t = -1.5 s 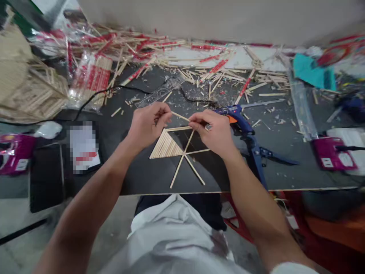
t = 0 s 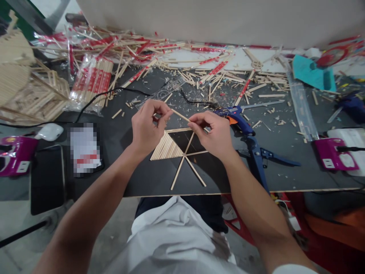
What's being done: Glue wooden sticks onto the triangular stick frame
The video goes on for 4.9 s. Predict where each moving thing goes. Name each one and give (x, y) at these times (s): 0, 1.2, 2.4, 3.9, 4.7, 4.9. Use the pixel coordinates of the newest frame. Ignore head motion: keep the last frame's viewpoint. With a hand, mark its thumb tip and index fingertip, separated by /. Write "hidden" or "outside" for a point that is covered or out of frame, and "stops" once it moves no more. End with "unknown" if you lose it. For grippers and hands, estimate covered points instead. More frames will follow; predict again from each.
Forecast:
left hand: (171, 112)/(165, 116) (173, 112)/(165, 113) (180, 108)/(179, 117) (181, 112)/(180, 118) (182, 113)/(181, 115) (181, 113)/(179, 118)

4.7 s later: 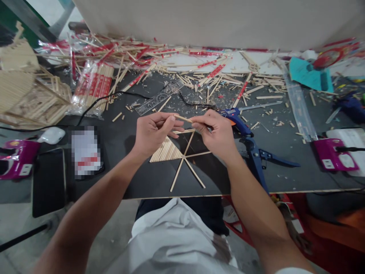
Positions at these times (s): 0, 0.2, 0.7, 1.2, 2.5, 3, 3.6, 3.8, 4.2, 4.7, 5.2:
short wooden stick: (183, 119) (182, 119) (181, 120) (180, 120) (177, 133) (179, 134) stops
left hand: (180, 116)/(180, 118) (180, 116)/(178, 120) (178, 114)/(175, 120) (176, 111)/(173, 118) (165, 131)/(166, 133) (167, 129)/(168, 131) (174, 133)/(170, 132) (173, 134)/(169, 132) (174, 133)/(170, 132) (173, 133)/(169, 132) (168, 129)/(167, 130)
right hand: (191, 123)/(187, 121) (190, 123)/(186, 122) (189, 123)/(185, 123) (188, 125)/(184, 123) (185, 132)/(184, 134) (187, 133)/(185, 134) (186, 134)/(186, 136) (185, 135)/(187, 137) (200, 136)/(195, 131) (199, 135)/(193, 132) (188, 133)/(187, 132)

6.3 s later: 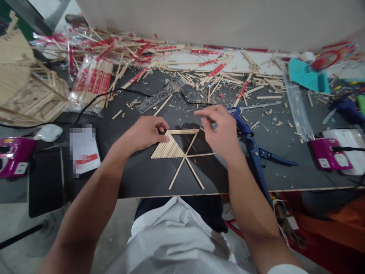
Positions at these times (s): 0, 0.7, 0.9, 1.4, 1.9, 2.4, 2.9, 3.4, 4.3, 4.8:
short wooden stick: (182, 132) (183, 133) (184, 132) (181, 133) (180, 130) (174, 110) (170, 106) (173, 110) stops
blue hot glue gun: (237, 116) (237, 116) (237, 116) (237, 116) (237, 116) (233, 115) (237, 110) (203, 120) (198, 122) (199, 122)
left hand: (168, 140)/(167, 131) (170, 135)/(169, 136) (170, 133)/(168, 135) (165, 125)/(167, 128) (178, 131)/(175, 130) (165, 116)/(167, 117) (164, 116)/(166, 114) (165, 117)/(169, 118) stops
right hand: (204, 118)/(194, 115) (206, 121)/(199, 120) (204, 121)/(198, 120) (191, 130)/(187, 129) (183, 130)/(182, 134) (220, 116)/(238, 104) (231, 118)/(241, 115) (204, 131)/(210, 130) (201, 131)/(202, 124) (201, 131)/(201, 126)

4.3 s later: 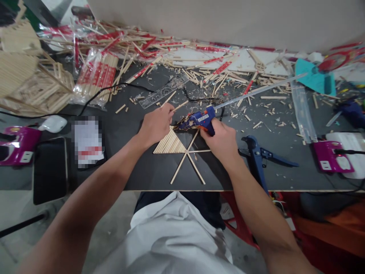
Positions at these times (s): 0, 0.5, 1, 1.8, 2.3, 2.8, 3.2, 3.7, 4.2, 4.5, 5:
short wooden stick: (177, 108) (177, 108) (177, 108) (177, 107) (177, 108) (177, 108) (177, 107) (177, 107) (179, 108) (183, 113) (184, 124)
blue hot glue gun: (201, 119) (202, 119) (201, 119) (219, 118) (235, 118) (232, 118) (232, 118) (233, 118) (236, 117) (236, 115) (242, 114)
left hand: (170, 114)/(171, 114) (170, 114)/(171, 114) (170, 115)/(172, 114) (170, 114)/(171, 115) (170, 114)/(171, 115) (170, 114)/(172, 115) (170, 114)/(171, 115) (170, 114)/(171, 115) (170, 113)/(171, 115) (175, 116)/(173, 118) (179, 120)/(177, 122)
right hand: (203, 129)/(204, 122) (203, 128)/(203, 123) (202, 129)/(204, 124) (214, 127)/(222, 124) (231, 128)/(236, 123) (230, 128)/(233, 124) (232, 128)/(233, 121) (232, 129)/(233, 124) (231, 124)/(240, 118) (224, 114)/(224, 107) (190, 123)/(187, 127)

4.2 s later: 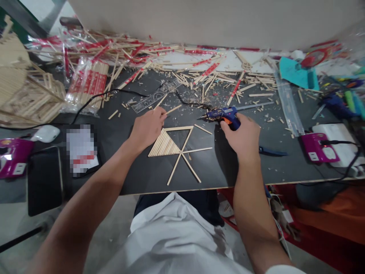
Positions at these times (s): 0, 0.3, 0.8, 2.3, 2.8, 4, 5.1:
short wooden stick: (171, 111) (175, 116) (176, 126) (178, 130) stops
left hand: (163, 116)/(164, 118) (167, 119)/(166, 121) (171, 123)/(169, 125) (168, 140)/(166, 129) (170, 139)/(172, 130) (169, 138)/(171, 134) (168, 129)/(161, 127)
right hand: (223, 123)/(231, 117) (214, 114)/(214, 108) (182, 125)/(180, 128) (195, 119)/(192, 120) (187, 127)/(187, 127) (193, 125)/(192, 126) (194, 124)/(193, 127)

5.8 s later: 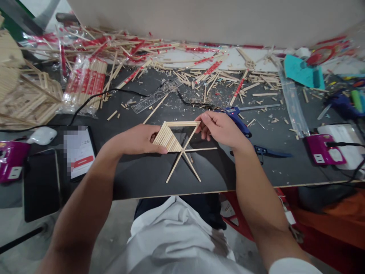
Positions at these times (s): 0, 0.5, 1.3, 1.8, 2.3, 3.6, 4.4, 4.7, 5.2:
short wooden stick: (182, 125) (185, 114) (186, 112) (180, 101) hidden (173, 95) (183, 109) (182, 110) (184, 114)
six-spoke wooden stick frame: (182, 150) (186, 142) (185, 142) (181, 133) hidden (179, 126) (182, 140) stops
left hand: (168, 150)/(158, 144) (169, 120)/(162, 126) (168, 117)/(163, 123) (164, 105)/(161, 117) unknown
right hand: (197, 114)/(197, 125) (210, 106)/(205, 119) (205, 113)/(204, 119) (206, 113)/(206, 116) (195, 121)/(190, 122) (189, 122)/(189, 121) (202, 110)/(201, 117) (201, 113)/(200, 119) (200, 119)/(203, 121)

